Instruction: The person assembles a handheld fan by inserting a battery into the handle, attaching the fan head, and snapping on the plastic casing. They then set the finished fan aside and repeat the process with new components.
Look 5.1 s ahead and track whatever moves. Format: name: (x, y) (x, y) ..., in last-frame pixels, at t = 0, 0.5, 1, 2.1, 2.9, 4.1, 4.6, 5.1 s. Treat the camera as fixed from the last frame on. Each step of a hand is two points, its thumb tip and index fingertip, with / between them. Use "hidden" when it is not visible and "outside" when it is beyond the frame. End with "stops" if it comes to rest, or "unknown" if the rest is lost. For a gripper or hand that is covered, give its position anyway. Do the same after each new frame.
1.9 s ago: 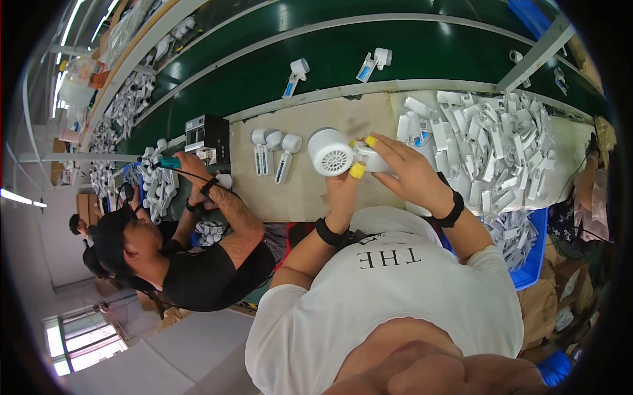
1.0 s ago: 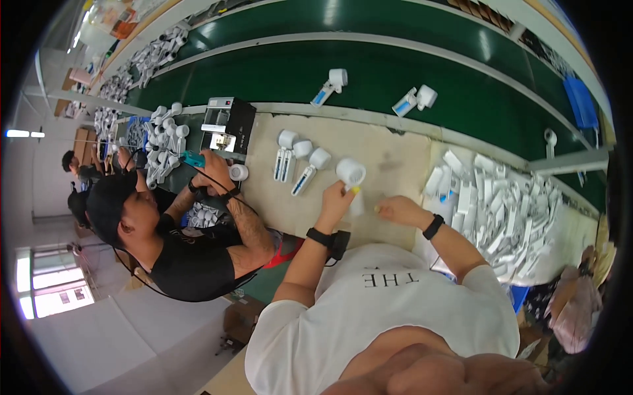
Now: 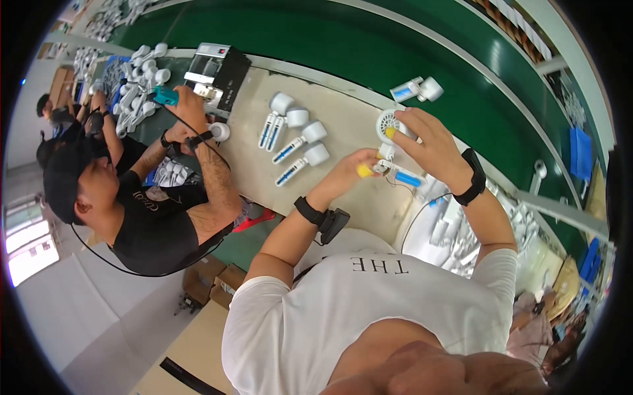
white handheld fan: (390, 153) (419, 201) (421, 241) (437, 242) (437, 245) (426, 245) (411, 219) (401, 195)
left hand: (378, 167)/(385, 159) (400, 208)/(405, 195) (417, 225)/(424, 221) (417, 247)/(418, 240) (415, 250)/(418, 240) (412, 250)/(408, 242) (410, 218)/(417, 215) (401, 199)/(409, 186)
right hand: (406, 143)/(398, 133) (438, 209)/(445, 185) (422, 244)/(457, 216) (462, 235)/(470, 228) (461, 239)/(472, 233) (438, 247)/(438, 226) (449, 200)/(463, 196) (425, 235)/(441, 213)

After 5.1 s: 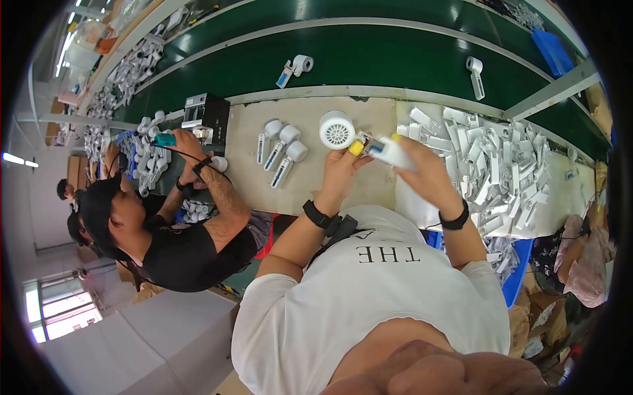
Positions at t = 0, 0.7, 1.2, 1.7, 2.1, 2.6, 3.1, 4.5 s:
white handheld fan: (354, 140) (346, 143) (338, 132) (308, 172) (312, 173) (299, 174) stops
white handheld fan: (294, 69) (294, 69) (294, 69) (294, 69) (236, 61) (206, 77) (288, 146) (359, 185)
white plastic handle cover: (392, 153) (372, 149) (371, 145) hidden hidden hidden hidden hidden
left hand: (357, 144)/(363, 133) (354, 145)/(354, 133) (343, 134)/(346, 120) (310, 179)/(304, 175) (309, 181)/(301, 172) (298, 135)/(299, 124) (360, 154)/(376, 148) (387, 169)/(391, 165)
right hand: (401, 171)/(401, 141) (375, 164)/(371, 134) (379, 162)/(388, 159) (344, 127)/(343, 119) (290, 76)/(277, 64) (345, 107)/(326, 100) (406, 158)/(398, 126) (438, 181)/(432, 132)

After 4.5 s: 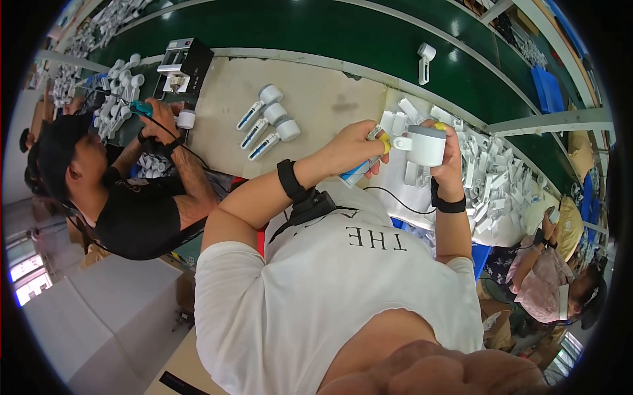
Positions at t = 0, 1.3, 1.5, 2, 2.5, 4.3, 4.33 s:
white handheld fan: (399, 148) (387, 139) (371, 132) (360, 122) (356, 116) (277, 158) (277, 156)
white plastic handle cover: hidden hidden hidden (424, 160) (381, 134) hidden hidden
left hand: (382, 148)/(384, 145) (385, 153)/(382, 152) (376, 138)/(381, 137) (365, 122)/(371, 115) (356, 118)/(362, 114) (270, 160)/(268, 148) (268, 160)/(266, 148)
right hand: (431, 170)/(432, 123) (402, 129)/(399, 114) (429, 121)/(418, 116) (408, 171)/(415, 156) (376, 146)/(392, 114) (369, 67)/(384, 60) (366, 62)/(384, 57)

